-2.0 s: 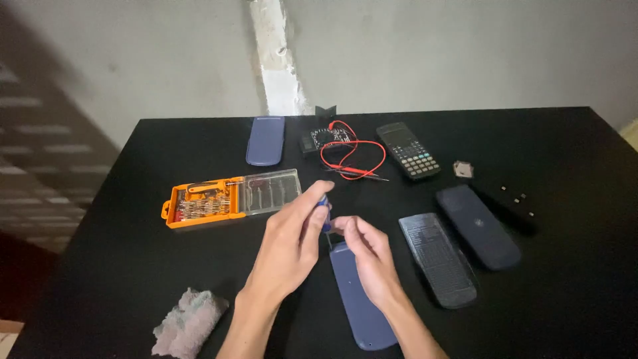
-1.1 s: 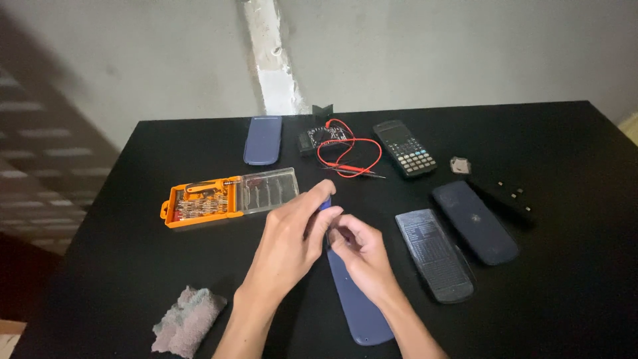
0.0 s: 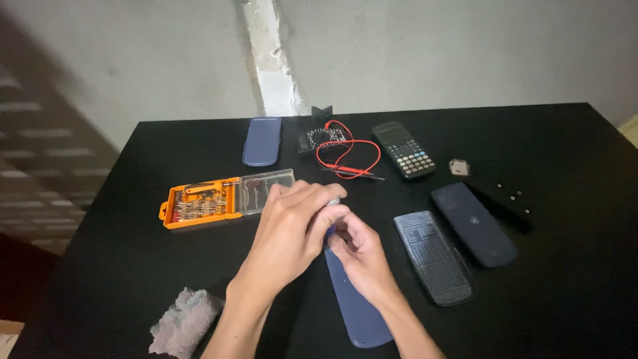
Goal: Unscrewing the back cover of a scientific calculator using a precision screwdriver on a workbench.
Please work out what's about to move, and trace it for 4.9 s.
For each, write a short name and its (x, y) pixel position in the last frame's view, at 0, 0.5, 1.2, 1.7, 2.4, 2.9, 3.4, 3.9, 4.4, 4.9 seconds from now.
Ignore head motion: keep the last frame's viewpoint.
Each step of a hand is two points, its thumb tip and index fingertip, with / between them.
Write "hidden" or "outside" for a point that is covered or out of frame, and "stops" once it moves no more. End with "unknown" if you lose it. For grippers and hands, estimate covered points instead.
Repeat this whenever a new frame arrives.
left hand: (339, 205)/(341, 209) (332, 208)/(332, 202) (335, 204)/(331, 197) (331, 209)/(350, 191) (337, 200)/(317, 200) (340, 208)/(326, 202) (338, 205)/(341, 199) (330, 205)/(343, 173) (348, 212)/(340, 203) (333, 210)/(356, 193)
right hand: (328, 235)/(321, 218) (324, 234)/(319, 231) (327, 237)/(326, 233) (327, 237)/(324, 235) (325, 238)/(324, 229) (326, 237)/(328, 237) (322, 239)/(328, 233) (322, 235)/(326, 237) (324, 237)/(325, 233) (322, 235)/(333, 244)

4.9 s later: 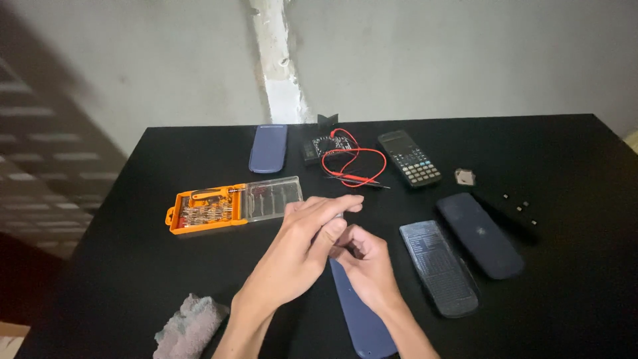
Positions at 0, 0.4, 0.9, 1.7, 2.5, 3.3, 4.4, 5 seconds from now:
left hand: (340, 220)/(362, 203) (347, 216)/(345, 208) (334, 215)/(350, 209) (335, 214)/(345, 205) (361, 221)/(342, 215) (345, 215)/(358, 188) (340, 219)/(354, 213) (361, 220)/(348, 205)
right hand: (327, 244)/(337, 253) (328, 245)/(331, 244) (330, 246)/(332, 244) (326, 248)/(333, 243) (332, 248)/(341, 249) (331, 246)/(327, 242) (332, 248)/(327, 245) (332, 247)/(333, 248)

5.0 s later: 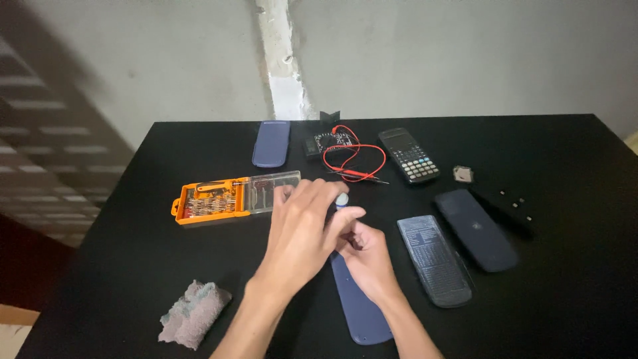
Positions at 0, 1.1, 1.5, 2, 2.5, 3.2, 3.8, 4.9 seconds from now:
blue precision screwdriver with grey cap: (341, 208) (337, 216) (336, 213) (335, 216) (333, 214) (328, 212) (333, 217) (332, 211)
left hand: (358, 210)/(346, 196) (339, 210)/(355, 197) (355, 213)/(337, 208) (337, 210)/(350, 204) (358, 213)/(328, 211) (350, 213)/(336, 207) (329, 211)/(346, 201) (336, 216)/(341, 168)

